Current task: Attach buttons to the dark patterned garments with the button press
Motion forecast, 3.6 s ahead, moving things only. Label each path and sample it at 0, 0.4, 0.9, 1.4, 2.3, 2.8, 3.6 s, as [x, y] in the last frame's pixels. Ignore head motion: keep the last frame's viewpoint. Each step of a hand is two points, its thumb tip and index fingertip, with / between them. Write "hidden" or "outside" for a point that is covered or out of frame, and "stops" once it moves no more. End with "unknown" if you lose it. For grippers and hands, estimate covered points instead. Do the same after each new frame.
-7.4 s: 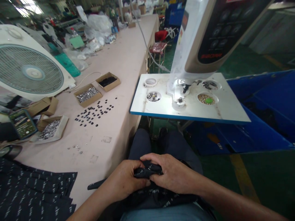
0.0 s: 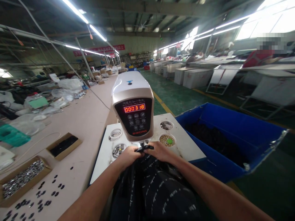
dark patterned garment: [154, 187] [152, 183] [154, 183] [151, 183] [151, 182] [153, 182] [153, 181]
left hand: [145, 155]/[145, 155] [144, 152]/[144, 152] [144, 152]/[144, 152] [144, 152]/[141, 152] [142, 151]/[139, 150] [140, 149]/[139, 150] [140, 149]/[141, 147]
right hand: [145, 150]/[148, 153] [144, 148]/[146, 150] [145, 147]/[144, 147] stops

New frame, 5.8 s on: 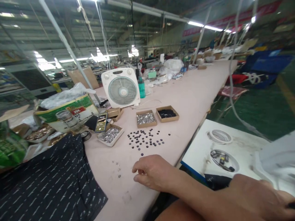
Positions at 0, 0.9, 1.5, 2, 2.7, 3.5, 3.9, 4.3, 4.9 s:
right hand: [132, 180]/[129, 175] outside outside outside outside outside outside outside outside

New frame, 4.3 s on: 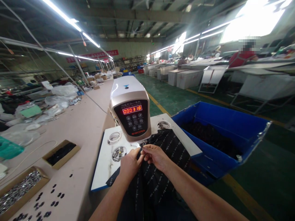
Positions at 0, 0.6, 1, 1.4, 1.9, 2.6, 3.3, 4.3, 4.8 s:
dark patterned garment: [154, 177] [154, 176] [154, 175] [155, 175] [155, 175] [154, 178] [157, 175] [159, 178] [160, 178]
right hand: [143, 147]/[143, 150] [143, 148]/[142, 148] [142, 148]/[142, 148] [142, 148]/[141, 148] [142, 148]/[141, 148] [143, 147]/[142, 150] [149, 146]/[145, 142] [146, 149]/[148, 149] [147, 149]/[148, 149]

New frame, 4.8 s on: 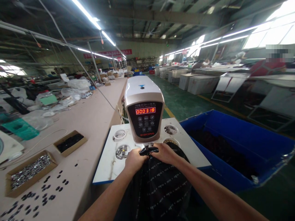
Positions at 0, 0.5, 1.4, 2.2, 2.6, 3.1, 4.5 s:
dark patterned garment: [162, 184] [162, 184] [157, 187] [161, 204] outside outside outside
left hand: [146, 157]/[144, 157] [148, 157]/[145, 159] [147, 158]/[144, 160] [153, 182]/[148, 186] [153, 217]/[155, 219] outside outside
right hand: [151, 152]/[152, 153] [151, 153]/[152, 153] [151, 154]/[149, 153] [155, 181]/[150, 175] [154, 214]/[147, 202] outside outside

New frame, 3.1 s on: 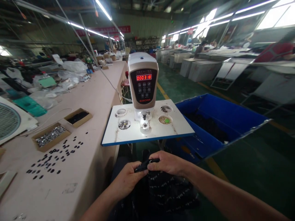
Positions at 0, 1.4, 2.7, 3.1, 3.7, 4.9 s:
dark patterned garment: [166, 189] [164, 195] [153, 150] [152, 142] stops
left hand: [150, 170]/[146, 175] [150, 185]/[141, 186] [150, 132]/[149, 134] [146, 124]/[145, 125] [146, 123]/[145, 125] [145, 123]/[142, 124]
right hand: [147, 168]/[151, 170] [151, 191]/[153, 180] [149, 132]/[150, 135] [147, 123]/[149, 126] [147, 122]/[149, 125] [147, 121]/[148, 121]

